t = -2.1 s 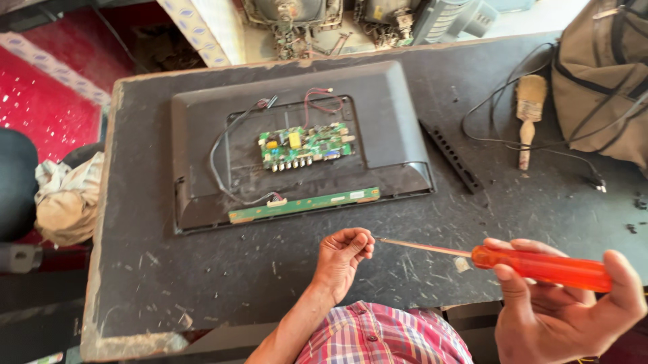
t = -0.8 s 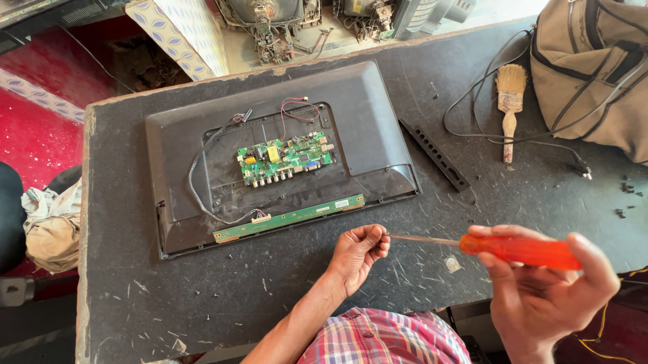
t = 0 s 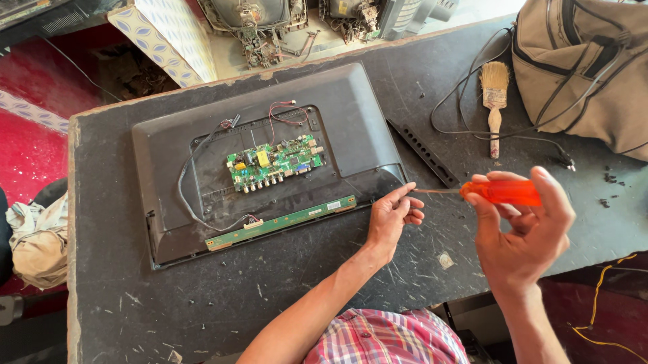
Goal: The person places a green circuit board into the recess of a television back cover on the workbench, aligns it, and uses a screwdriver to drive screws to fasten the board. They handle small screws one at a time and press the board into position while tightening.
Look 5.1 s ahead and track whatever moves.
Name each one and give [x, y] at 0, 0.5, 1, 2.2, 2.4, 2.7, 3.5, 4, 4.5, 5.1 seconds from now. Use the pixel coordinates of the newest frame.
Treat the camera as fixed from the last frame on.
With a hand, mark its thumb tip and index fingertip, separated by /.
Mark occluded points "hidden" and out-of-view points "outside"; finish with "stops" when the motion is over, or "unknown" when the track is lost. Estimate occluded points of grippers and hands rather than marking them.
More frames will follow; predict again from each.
orange-handled screwdriver: [476, 191] [458, 183] [452, 178] [445, 165] [443, 163] [444, 164] [458, 165] [439, 210] [398, 218] [405, 219]
left hand: [408, 197]/[414, 182] [409, 203]/[411, 180] [409, 203]/[411, 182] [306, 216]/[312, 207] [307, 217]/[313, 208] [307, 217]/[313, 208] [354, 209]/[359, 194] [363, 238]/[366, 233] [240, 286]/[237, 275] [199, 304]/[196, 298]
right hand: [477, 193]/[532, 176] [457, 184]/[498, 161] [450, 177]/[485, 152] [433, 162]/[470, 116] [439, 159]/[471, 114] [431, 162]/[467, 116] [454, 161]/[501, 119] [438, 214]/[484, 172] [401, 219]/[409, 204] [408, 224]/[450, 189]

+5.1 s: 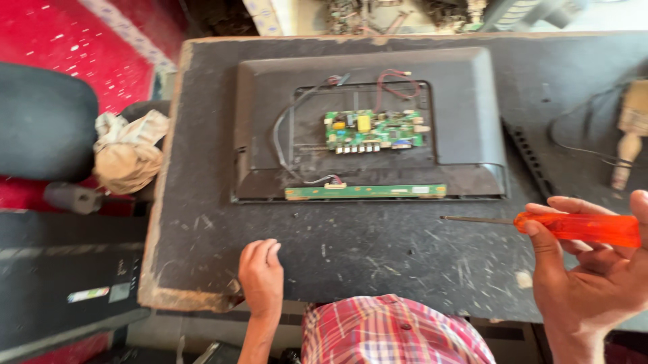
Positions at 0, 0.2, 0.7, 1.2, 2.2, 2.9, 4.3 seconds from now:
orange-handled screwdriver: [542, 224] [583, 239] [571, 264] [531, 271] [531, 265] [567, 251] [542, 206]
small black screw: hidden hidden [324, 235] [406, 235] [412, 237] [454, 219] [474, 198]
left hand: [273, 247]/[271, 241] [270, 245]/[268, 239] [318, 238]/[317, 231] [400, 233]/[404, 229] [404, 235]/[408, 232] [417, 230]/[415, 210] [442, 231]/[460, 211]
right hand: [539, 231]/[628, 206] [581, 243]/outside [576, 268]/outside [542, 273]/outside [536, 265]/[641, 271] [570, 251]/outside [537, 205]/[613, 184]

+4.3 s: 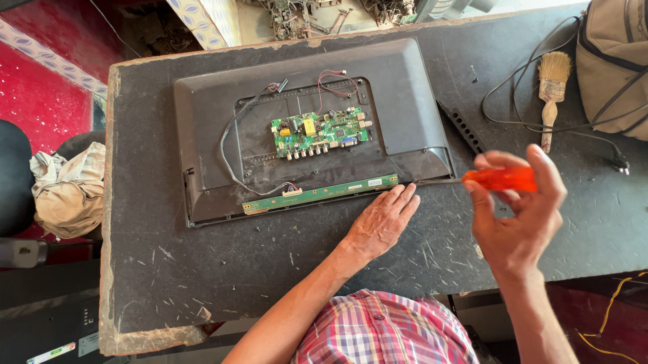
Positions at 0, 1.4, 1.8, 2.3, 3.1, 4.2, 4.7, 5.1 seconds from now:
orange-handled screwdriver: [476, 180] [457, 160] [460, 157] [457, 156] [459, 158] [452, 158] [458, 161] [456, 161]
left hand: [402, 217]/[415, 196] [400, 217]/[413, 196] [399, 218]/[413, 196] [399, 217]/[414, 195] [399, 219]/[414, 195] [303, 205]/[299, 189] [299, 200]/[302, 191] [303, 204]/[305, 194]
right hand: [473, 180]/[528, 151] [451, 155]/[481, 110] [453, 159]/[484, 111] [454, 162]/[483, 112] [452, 156]/[486, 112] [447, 156]/[483, 119] [454, 160]/[503, 126] [452, 160]/[498, 125]

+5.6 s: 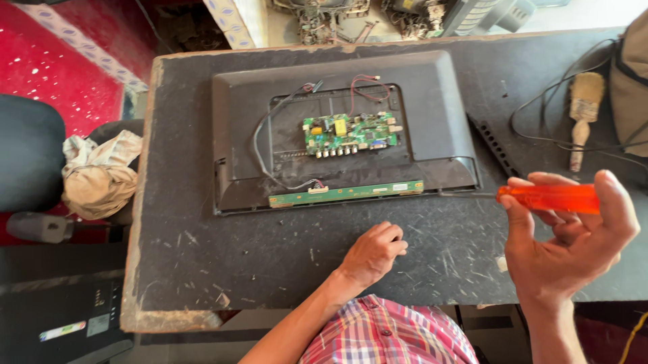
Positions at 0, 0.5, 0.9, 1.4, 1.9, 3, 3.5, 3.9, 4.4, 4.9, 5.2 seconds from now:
orange-handled screwdriver: [516, 196] [457, 229] [430, 229] [439, 235] [455, 232] [423, 198] [400, 181] [390, 182] [381, 180] stops
small black screw: hidden [366, 223] [353, 223] [360, 223] [362, 221] [362, 198] [360, 200] [361, 202] [359, 201] stops
left hand: [405, 255]/[404, 249] [360, 225]/[362, 222] [343, 219]/[350, 218] [349, 221]/[357, 222] [354, 218]/[361, 211] [361, 203]/[368, 195] [362, 205]/[370, 198] [361, 208]/[372, 200] stops
right hand: [513, 203]/[592, 191] [462, 234]/[544, 222] [433, 229]/[507, 219] [439, 231]/[512, 231] [459, 234]/[536, 232] [422, 199]/[472, 186] [402, 186]/[424, 144] [380, 182]/[407, 136] [379, 179]/[393, 136] [382, 177]/[391, 137] [372, 182]/[389, 134]

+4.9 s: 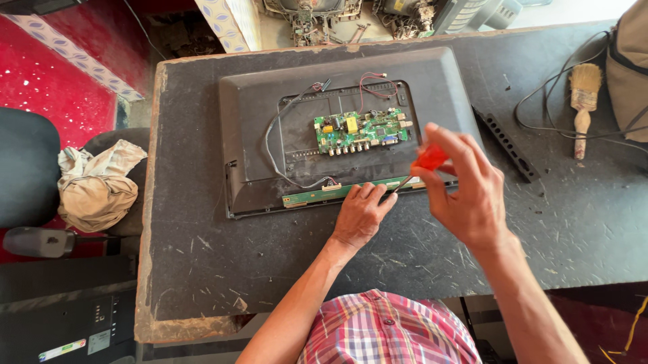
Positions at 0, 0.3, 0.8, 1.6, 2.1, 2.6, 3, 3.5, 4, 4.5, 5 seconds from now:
orange-handled screwdriver: [417, 168] [418, 170] [415, 167] [424, 187] [418, 212] [395, 238] [387, 232] [385, 226] [374, 205] [338, 199] [328, 197]
small black screw: hidden hidden hidden hidden hidden [321, 232] [322, 233] [324, 231] [292, 208] [285, 206] [285, 206]
left hand: [383, 207]/[393, 193] [384, 206]/[393, 194] [382, 206]/[393, 194] [259, 260]/[259, 248] [276, 268]/[274, 263] [315, 235]/[318, 231] [313, 233]/[318, 231] [315, 233]/[319, 225] [307, 204]/[302, 202] [309, 199]/[304, 195] [307, 201]/[308, 196]
right hand: [416, 166]/[430, 125] [406, 171]/[427, 122] [419, 165]/[429, 124] [433, 186]/[468, 155] [422, 217]/[467, 193] [407, 244]/[469, 232] [398, 236]/[456, 223] [394, 227]/[451, 209] [391, 210]/[437, 192] [348, 205]/[375, 180] [336, 197]/[348, 167]

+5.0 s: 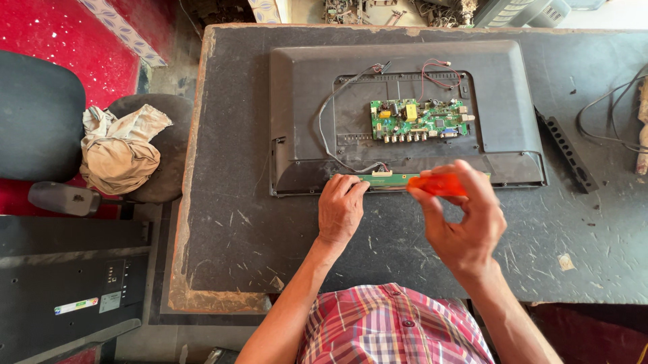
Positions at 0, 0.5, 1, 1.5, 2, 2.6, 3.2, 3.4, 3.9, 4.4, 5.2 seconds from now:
orange-handled screwdriver: [416, 186] [394, 174] [392, 174] [394, 172] [396, 172] [396, 172] [396, 173] [396, 173] [394, 176] [433, 180] [498, 238]
left hand: [364, 188]/[366, 183] [372, 194]/[370, 185] [373, 194]/[370, 185] [373, 197]/[371, 184] [373, 196]/[371, 184] [373, 196]/[371, 184] [374, 196]/[371, 184] [374, 195]/[371, 183] [374, 195]/[372, 183] [374, 195]/[373, 178] [303, 220]/[299, 203]
right hand: [420, 187]/[452, 156] [396, 176]/[406, 136] [388, 184]/[402, 134] [392, 182]/[401, 135] [393, 178]/[408, 126] [389, 177]/[408, 126] [393, 181]/[410, 134] [392, 178]/[407, 129] [393, 182]/[403, 141] [435, 183]/[471, 150] [527, 229]/[554, 222]

